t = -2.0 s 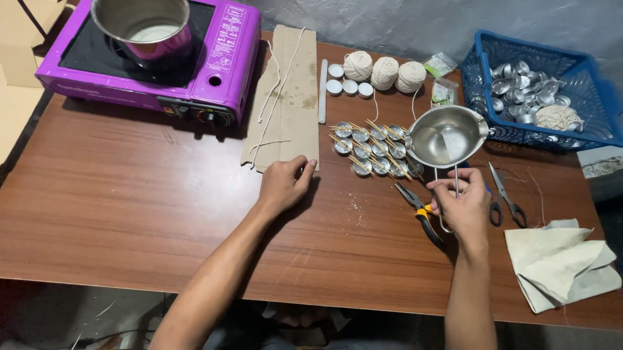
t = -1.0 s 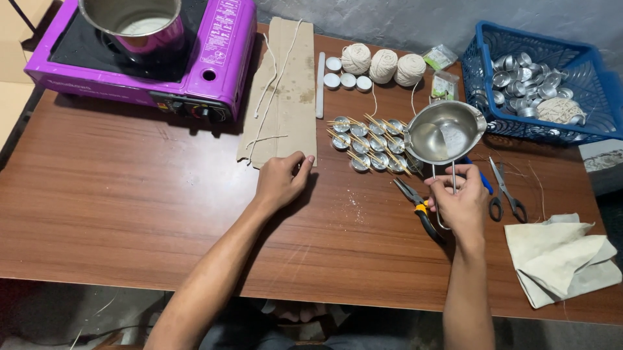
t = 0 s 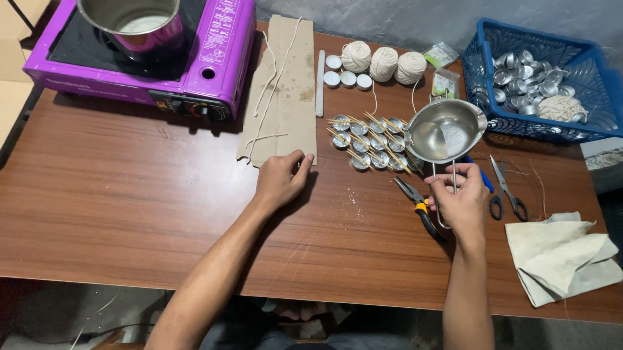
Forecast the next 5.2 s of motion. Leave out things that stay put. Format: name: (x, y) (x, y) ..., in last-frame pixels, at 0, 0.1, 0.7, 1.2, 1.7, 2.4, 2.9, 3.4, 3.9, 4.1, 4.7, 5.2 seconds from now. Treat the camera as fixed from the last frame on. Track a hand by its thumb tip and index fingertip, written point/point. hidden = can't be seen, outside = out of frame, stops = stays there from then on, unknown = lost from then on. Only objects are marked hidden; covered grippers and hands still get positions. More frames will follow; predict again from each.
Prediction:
small steel pouring pot with wire handle: (445, 133) (445, 133) (470, 132) (466, 135) (463, 135) (462, 134) (462, 134) (467, 139) (472, 155) (469, 155) (465, 154) (462, 154)
right hand: (435, 181)/(448, 171) (436, 181)/(448, 171) (460, 180)/(472, 174) (457, 182)/(471, 172) (454, 182)/(468, 172) (453, 181)/(466, 171) (453, 182)/(466, 171) (463, 183)/(476, 180) (465, 200)/(479, 196) (461, 201)/(477, 197) (456, 205)/(472, 193) (453, 203)/(468, 191)

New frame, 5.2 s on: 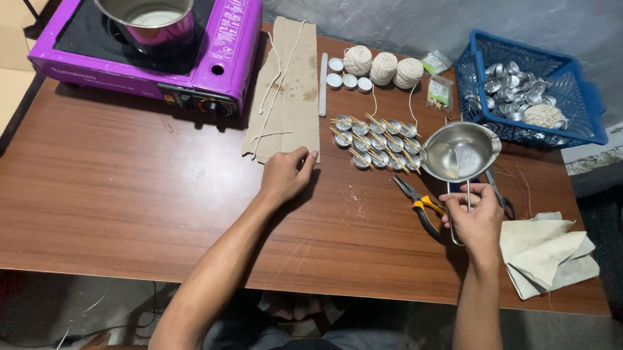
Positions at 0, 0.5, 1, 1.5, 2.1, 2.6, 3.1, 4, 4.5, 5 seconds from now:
small steel pouring pot with wire handle: (459, 154) (461, 153) (462, 153) (461, 153) (446, 150) (442, 150) (442, 150) (438, 150) (428, 145) (426, 143)
right hand: (451, 199)/(465, 189) (452, 199)/(466, 188) (452, 198)/(466, 188) (452, 200)/(466, 188) (441, 199)/(453, 187) (437, 198)/(449, 188) (436, 198)/(448, 188) (436, 198)/(448, 187) (426, 194)/(438, 183) (425, 190)/(437, 179)

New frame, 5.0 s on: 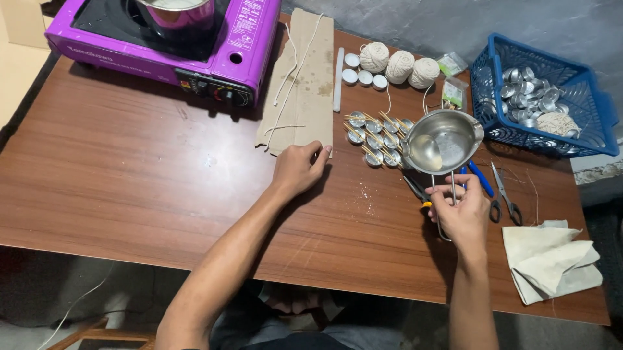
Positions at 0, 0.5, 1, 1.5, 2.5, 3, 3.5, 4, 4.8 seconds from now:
small steel pouring pot with wire handle: (442, 144) (441, 144) (443, 143) (442, 141) (440, 144) (421, 140) (416, 140) stops
right hand: (438, 191)/(451, 180) (438, 191)/(451, 180) (438, 191)/(451, 179) (439, 190)/(451, 178) (438, 194)/(449, 182) (421, 189)/(432, 177) stops

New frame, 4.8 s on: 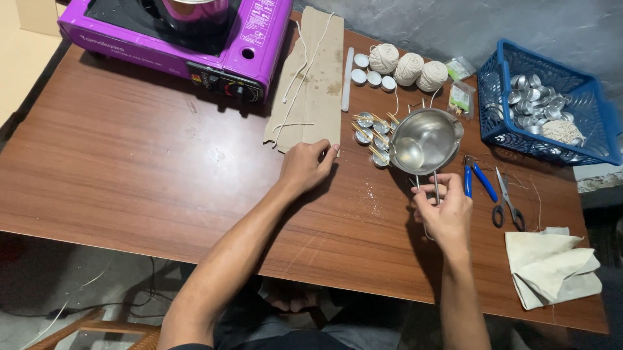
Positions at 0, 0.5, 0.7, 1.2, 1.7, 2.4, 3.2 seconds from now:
small steel pouring pot with wire handle: (424, 143) (429, 149) (427, 147) (404, 139) (335, 19) outside outside
left hand: (336, 148)/(326, 160) (335, 149)/(325, 159) (334, 146)/(324, 157) (318, 137)/(309, 149) (321, 153)/(312, 154) (320, 154)/(311, 159) (318, 157)/(307, 161)
right hand: (424, 192)/(434, 180) (428, 193)/(437, 182) (432, 189)/(437, 180) (414, 186)/(417, 166) (340, 83)/(349, 53) (199, 14)/outside (256, 39)/(281, 32)

